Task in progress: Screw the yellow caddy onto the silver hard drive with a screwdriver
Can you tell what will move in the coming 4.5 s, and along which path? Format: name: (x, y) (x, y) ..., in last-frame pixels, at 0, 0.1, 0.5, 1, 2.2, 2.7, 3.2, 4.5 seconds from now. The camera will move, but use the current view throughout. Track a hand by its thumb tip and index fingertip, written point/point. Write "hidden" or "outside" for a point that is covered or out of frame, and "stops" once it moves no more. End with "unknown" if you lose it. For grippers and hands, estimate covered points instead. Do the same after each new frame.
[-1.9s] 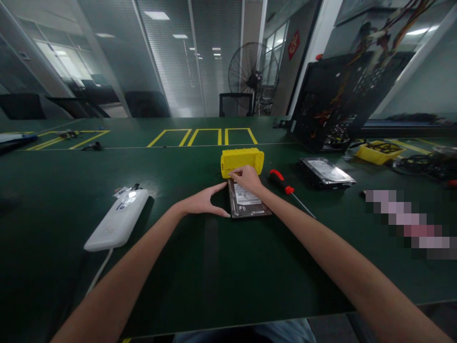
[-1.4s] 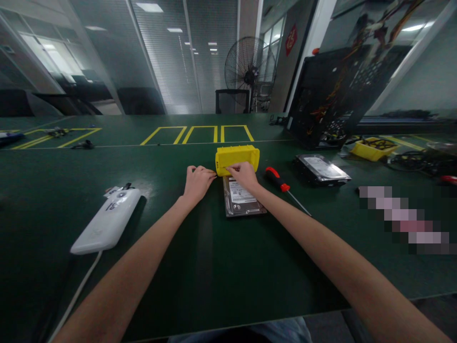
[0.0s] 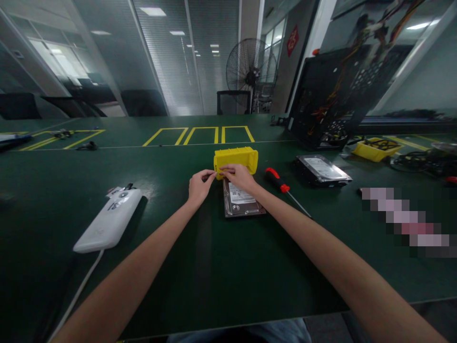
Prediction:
left hand: (216, 173)/(217, 174) (216, 173)/(217, 173) (218, 174)/(218, 174) (220, 171)/(221, 171) (219, 178)/(221, 178) (216, 184)/(220, 177) (216, 182)/(219, 178) (223, 172)/(222, 169)

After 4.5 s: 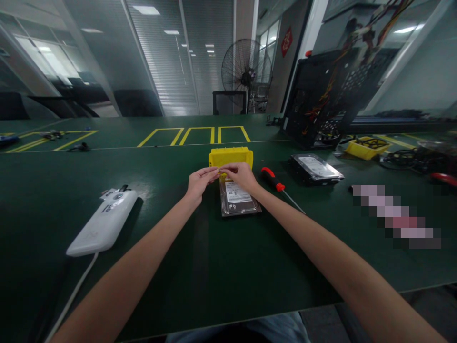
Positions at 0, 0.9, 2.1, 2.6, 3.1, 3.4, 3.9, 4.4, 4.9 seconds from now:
red and black screwdriver: (279, 187) (279, 187) (279, 187) (281, 173) (228, 126) (221, 137) (219, 139) stops
left hand: (219, 172)/(217, 169) (218, 182)/(218, 173) stops
right hand: (223, 171)/(218, 170) (221, 176)/(219, 175) (256, 165)/(261, 160) (270, 165)/(270, 157) (225, 119)/(231, 85) (220, 129)/(223, 99) (218, 131)/(219, 101) stops

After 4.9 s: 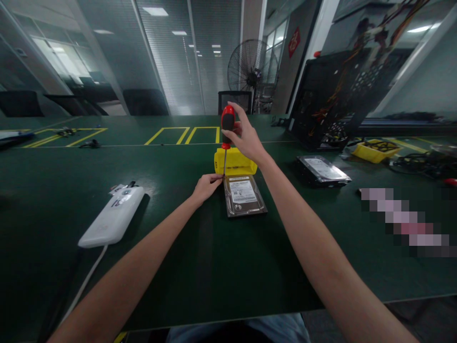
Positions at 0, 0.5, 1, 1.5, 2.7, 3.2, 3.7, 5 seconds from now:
right hand: (226, 131)/(228, 103) (222, 134)/(223, 101) (220, 135)/(219, 102) (220, 134)/(222, 100) (216, 132)/(220, 114) (216, 130)/(223, 117) (211, 136)/(212, 122) (210, 137)/(211, 125)

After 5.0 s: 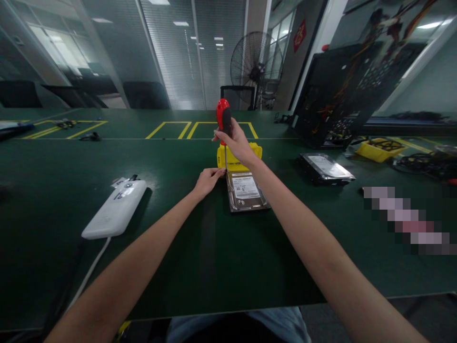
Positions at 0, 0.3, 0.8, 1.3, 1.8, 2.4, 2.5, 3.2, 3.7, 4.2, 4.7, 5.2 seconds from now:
left hand: (225, 169)/(227, 172) (225, 169)/(228, 173) (224, 169)/(227, 172) (225, 171)/(228, 173) (225, 171)/(229, 172) (224, 171)/(228, 173) (225, 171)/(228, 173) (216, 159)/(226, 172) (218, 160)/(227, 172) (219, 162)/(229, 172) (224, 175)/(227, 172) (225, 173)/(227, 171)
right hand: (214, 130)/(215, 119) (214, 131)/(214, 120) (214, 131)/(215, 120) (214, 132)/(217, 120) (218, 130)/(217, 122) (212, 136)/(218, 126) (213, 135)/(220, 126) (219, 132)/(223, 113) (216, 136)/(221, 122) (220, 134)/(222, 120) (224, 123)/(229, 117) (221, 122)/(222, 110)

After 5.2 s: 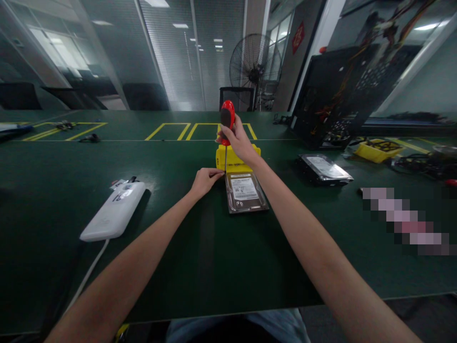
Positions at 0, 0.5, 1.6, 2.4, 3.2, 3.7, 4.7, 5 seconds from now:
right hand: (220, 123)/(220, 111) (219, 125)/(222, 106) (221, 125)/(228, 104) (218, 125)/(223, 113) (218, 126)/(223, 117) (220, 124)/(224, 118) (219, 126)/(230, 118) (219, 127)/(229, 118)

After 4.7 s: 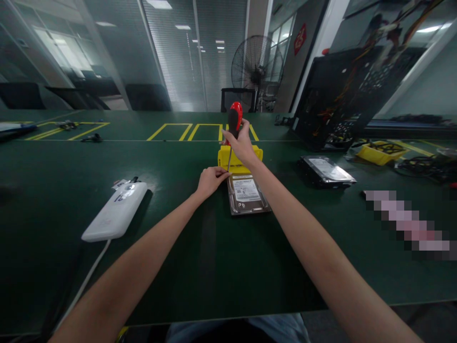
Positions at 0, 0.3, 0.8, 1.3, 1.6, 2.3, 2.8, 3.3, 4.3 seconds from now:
red and black screwdriver: (233, 137) (231, 138) (230, 138) (233, 137) (231, 139) (230, 138) (237, 139) (243, 133) (236, 141)
right hand: (222, 128)/(233, 120) (221, 129)/(232, 120) (220, 128)/(230, 117) (223, 127)/(233, 118) (222, 129)/(232, 120) (221, 128)/(224, 122) (234, 121)/(245, 107) (241, 115)/(250, 104) (231, 119)/(235, 113)

